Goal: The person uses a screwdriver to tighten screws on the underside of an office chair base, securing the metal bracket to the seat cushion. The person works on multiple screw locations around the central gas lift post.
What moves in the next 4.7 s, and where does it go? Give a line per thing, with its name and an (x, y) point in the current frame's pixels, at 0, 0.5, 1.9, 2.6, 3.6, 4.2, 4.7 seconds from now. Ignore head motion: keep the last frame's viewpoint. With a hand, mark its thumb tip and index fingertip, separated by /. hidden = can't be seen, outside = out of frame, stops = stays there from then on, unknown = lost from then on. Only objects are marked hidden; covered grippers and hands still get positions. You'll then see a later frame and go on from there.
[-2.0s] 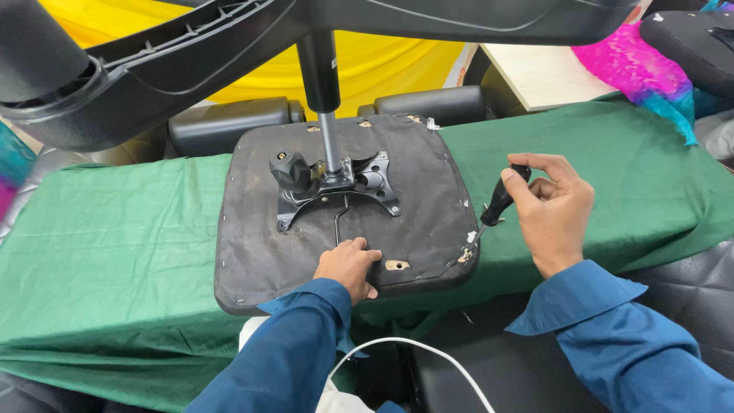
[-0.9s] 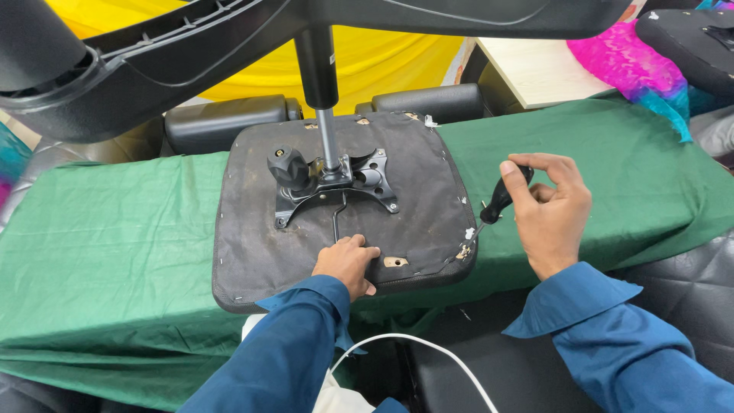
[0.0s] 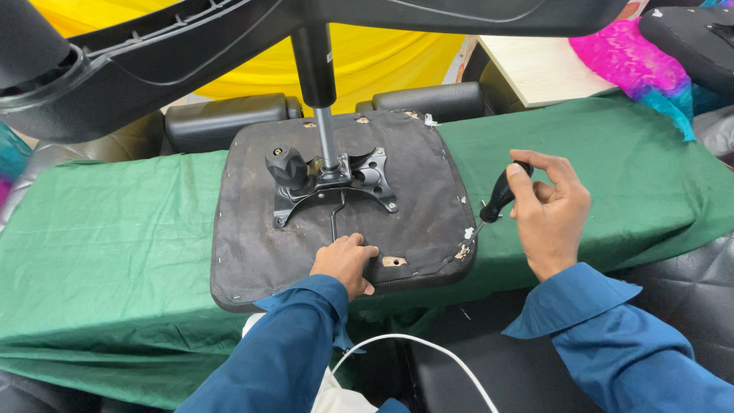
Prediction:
black-handled screwdriver: (497, 203) (495, 206) (512, 194) (529, 196) (520, 201) stops
right hand: (512, 170)/(516, 158) (507, 172)/(517, 159) (543, 158)/(549, 134) (536, 224)/(545, 231) (457, 233)/(473, 234) (460, 254)/(460, 248) (464, 252)/(465, 247)

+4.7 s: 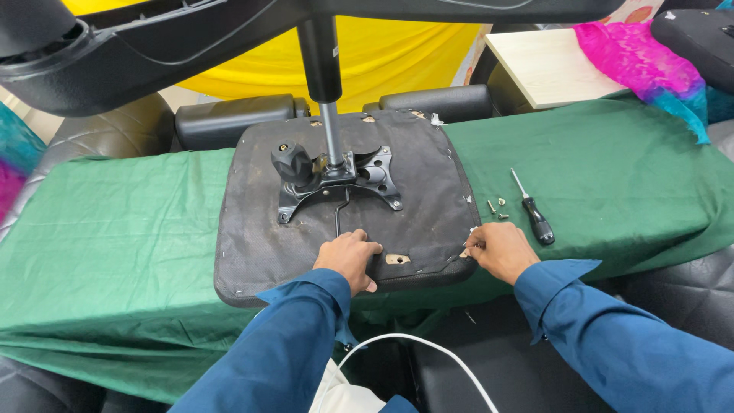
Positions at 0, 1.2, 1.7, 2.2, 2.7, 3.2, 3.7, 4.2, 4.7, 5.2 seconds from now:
black-handled screwdriver: (531, 208) (531, 208) (531, 208) (530, 196) (546, 179) (416, 206) (331, 237) (323, 249) (316, 248) (317, 247)
silver screw: (467, 250) (504, 204) (514, 197) (507, 214) stops
left hand: (371, 289)/(380, 250) (378, 278)/(375, 252) (379, 275)/(376, 251) (379, 277)/(376, 253) (384, 275)/(375, 253) (295, 263)/(285, 245) (333, 293)/(326, 269) stops
right hand: (469, 251)/(470, 246) (509, 206)/(513, 200) (516, 206)/(519, 200) (537, 229)/(548, 218) (569, 190)/(582, 184) (490, 145)/(493, 146) (332, 215)/(327, 189) (314, 235)/(308, 205) (312, 237)/(306, 212) (320, 230)/(313, 207)

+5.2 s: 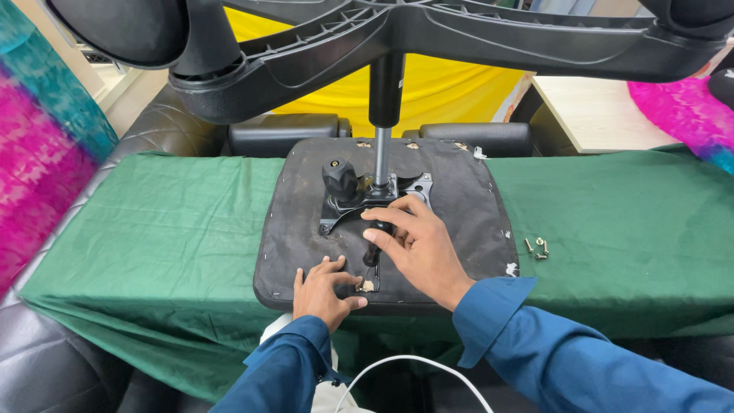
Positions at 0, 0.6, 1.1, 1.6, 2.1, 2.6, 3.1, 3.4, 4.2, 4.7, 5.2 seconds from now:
black-handled screwdriver: (373, 252) (375, 252) (382, 254) (380, 252) (383, 252) (383, 250) (376, 244) (372, 245) (371, 247) (372, 241) (368, 237)
right hand: (368, 237)/(364, 215) (373, 235)/(365, 215) (383, 232)/(377, 214) (381, 232)/(375, 219) (383, 238)/(381, 220) (382, 231)/(378, 215) (375, 230)/(371, 213) (373, 228)/(368, 213) (378, 236)/(370, 220) (374, 235)/(365, 220) (375, 229)/(369, 216)

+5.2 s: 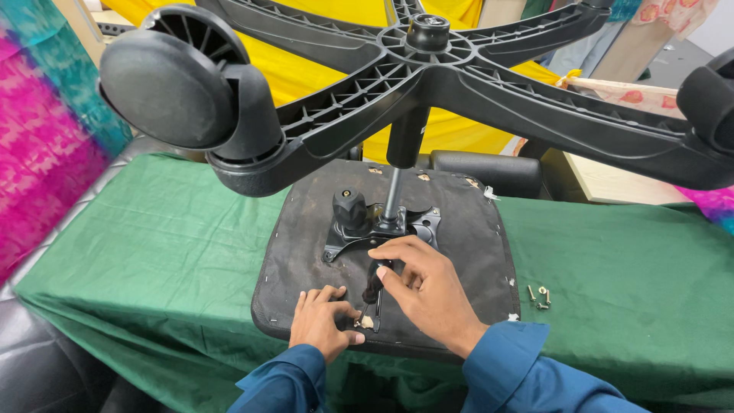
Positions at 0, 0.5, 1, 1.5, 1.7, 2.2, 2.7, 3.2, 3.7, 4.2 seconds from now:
black-handled screwdriver: (372, 290) (373, 287) (374, 291) (383, 290) (379, 296) (382, 288) (388, 281) (389, 280) (387, 286) (385, 284)
silver screw: (360, 320) (357, 323) (357, 322) (361, 320) (361, 319) (368, 311) (373, 302) (369, 304) (366, 315) (359, 321)
right hand: (378, 274)/(372, 258) (381, 269)/(376, 252) (381, 274)/(382, 258) (396, 279)/(393, 257) (385, 280)/(384, 264) (386, 274)/(389, 257) (396, 274)/(392, 256) (405, 266)/(398, 254) (400, 268)/(396, 253) (400, 265)/(395, 245)

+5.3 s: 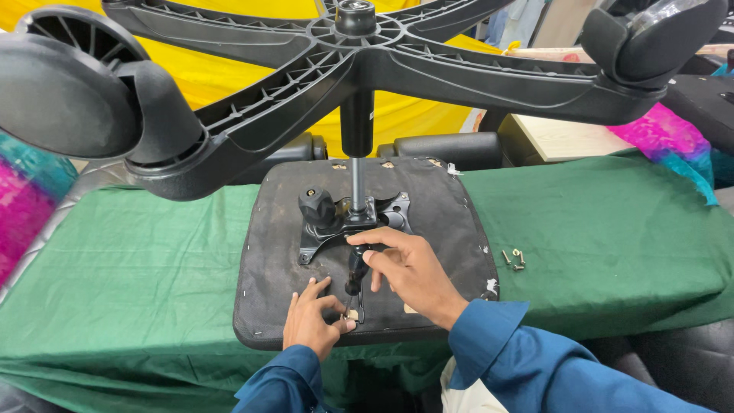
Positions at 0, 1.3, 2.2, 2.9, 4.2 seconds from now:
right hand: (364, 257)/(350, 241) (349, 256)/(338, 242) (358, 249)/(346, 240) (349, 260)/(344, 244) (348, 250)/(344, 235)

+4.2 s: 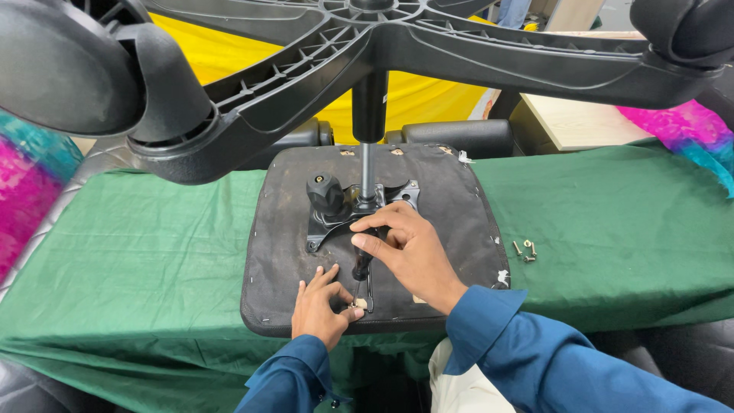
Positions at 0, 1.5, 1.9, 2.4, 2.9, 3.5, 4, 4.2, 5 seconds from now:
left hand: (361, 314)/(349, 304) (361, 320)/(338, 276) stops

